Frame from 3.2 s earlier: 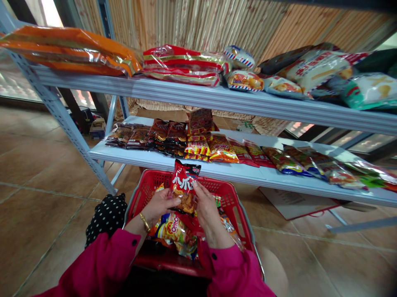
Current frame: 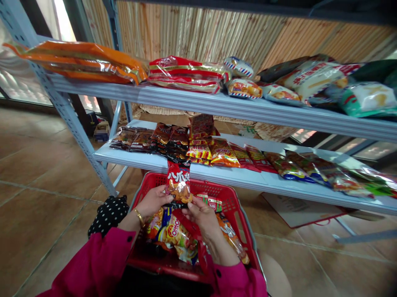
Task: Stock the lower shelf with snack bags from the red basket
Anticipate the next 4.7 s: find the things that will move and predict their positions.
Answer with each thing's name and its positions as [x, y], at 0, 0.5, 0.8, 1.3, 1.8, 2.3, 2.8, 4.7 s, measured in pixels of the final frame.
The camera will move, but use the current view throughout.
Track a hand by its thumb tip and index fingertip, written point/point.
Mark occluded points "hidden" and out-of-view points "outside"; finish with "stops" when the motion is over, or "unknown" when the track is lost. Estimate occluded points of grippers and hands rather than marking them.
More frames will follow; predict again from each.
red snack bag with black edges: [179, 181] [181, 181] [181, 179] [179, 171] [177, 156] [177, 133] [180, 126] [181, 127]
left hand: [176, 198]/[177, 190] [176, 196]/[176, 185] [176, 196]/[175, 183] [173, 192]/[170, 176] [171, 175]/[167, 163] [173, 145]/[169, 139] [176, 134]/[175, 129] [167, 193]/[169, 195]
right hand: [187, 203]/[187, 196] [189, 201]/[189, 194] [190, 199]/[190, 192] [188, 191]/[189, 184] [185, 173]/[186, 168] [188, 144]/[189, 141] [188, 137]/[189, 132] [182, 190]/[184, 188]

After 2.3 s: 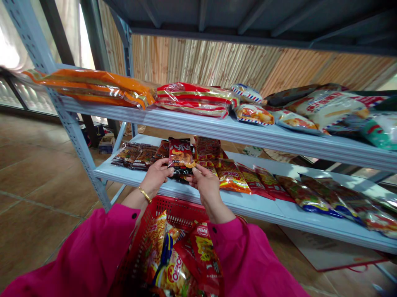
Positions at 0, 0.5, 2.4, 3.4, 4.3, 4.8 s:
red snack bag with black edges: [181, 154] [184, 147] stops
orange-yellow Mimi snack bag: [156, 245] [156, 245] [156, 245] [158, 232] [178, 239] [192, 261]
left hand: [176, 169]/[172, 162] [180, 155]/[179, 150] [167, 223]/[169, 225] [157, 252]/[158, 245] [178, 265]/[182, 241] [176, 227]/[167, 212]
right hand: [192, 168]/[194, 164] [192, 160]/[194, 153] [185, 221]/[187, 218] [180, 244]/[183, 243] [184, 236]/[181, 229] [206, 243]/[194, 242]

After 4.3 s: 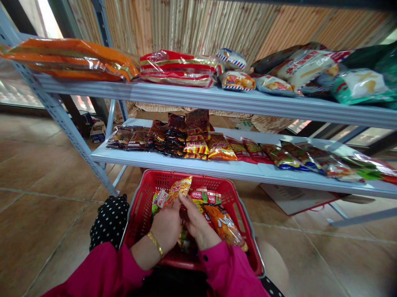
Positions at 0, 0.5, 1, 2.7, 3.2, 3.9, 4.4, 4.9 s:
orange-yellow Mimi snack bag: [176, 198] [188, 212] [188, 215] [186, 235] [185, 231] [187, 234] [186, 232] [186, 230]
left hand: [177, 215]/[180, 200] [174, 189]/[165, 181] [186, 204]/[187, 196] [185, 196]/[184, 194] [182, 192]/[181, 190] [175, 185]/[174, 189] [172, 183]/[171, 182] [182, 191]/[183, 192]
right hand: [181, 194]/[178, 192] [199, 198]/[189, 199] [202, 200]/[195, 196] [202, 193]/[205, 191] [197, 196]/[197, 196] stops

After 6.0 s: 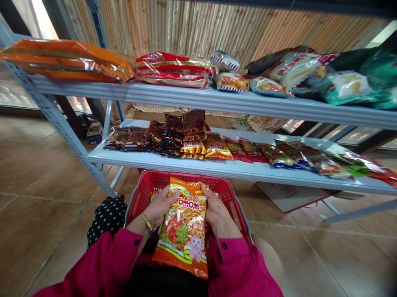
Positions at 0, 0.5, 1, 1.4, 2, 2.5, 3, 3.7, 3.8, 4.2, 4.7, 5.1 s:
orange-yellow Mimi snack bag: [184, 225] [185, 220] [187, 214] [185, 205] [186, 214] [187, 211] [186, 201] [185, 196] [187, 197] [186, 193] [185, 181] [190, 179]
left hand: [182, 193]/[181, 190] [177, 184]/[177, 187] [176, 180]/[180, 181] [176, 173]/[185, 178] [178, 175]/[178, 171] [178, 175]/[178, 173] unknown

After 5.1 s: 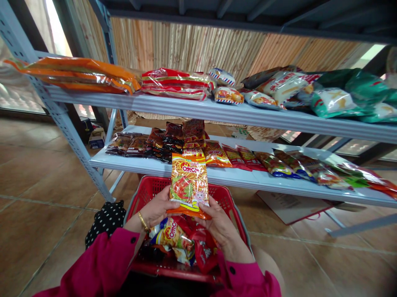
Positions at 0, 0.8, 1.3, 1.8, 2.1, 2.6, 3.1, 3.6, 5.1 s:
orange-yellow Mimi snack bag: [189, 185] [201, 184] [216, 180] [232, 167] [234, 151] [219, 142] [217, 143] [216, 147] [216, 147]
orange snack bag with black edges: [222, 224] [222, 224] [222, 224] [222, 224] [222, 224] [222, 224] [222, 224] [222, 224] [203, 217]
left hand: [181, 204]/[181, 188] [194, 200]/[191, 190] [208, 202]/[205, 186] [217, 184]/[213, 179] [198, 181]/[197, 182] [178, 183]/[177, 186] [177, 188]/[176, 192] [174, 197]/[171, 199] [189, 207]/[185, 201]
right hand: [199, 203]/[199, 193] [210, 204]/[211, 195] [226, 202]/[222, 195] unknown

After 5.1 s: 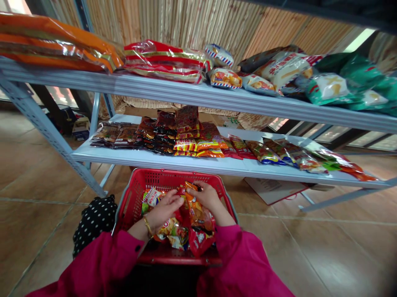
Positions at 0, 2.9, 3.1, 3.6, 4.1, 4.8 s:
orange snack bag with black edges: [198, 209] [170, 210] [168, 212] [169, 221] [165, 228] [176, 221]
left hand: [183, 198]/[179, 191] [177, 190]/[178, 190] [176, 189]/[177, 191] [176, 188]/[172, 180] [178, 192]/[176, 190] [172, 180]/[171, 184]
right hand: [189, 190]/[192, 185] [190, 183]/[187, 184] [187, 183]/[186, 182] [185, 184]/[187, 186] [179, 190]/[180, 192] [185, 184]/[180, 187]

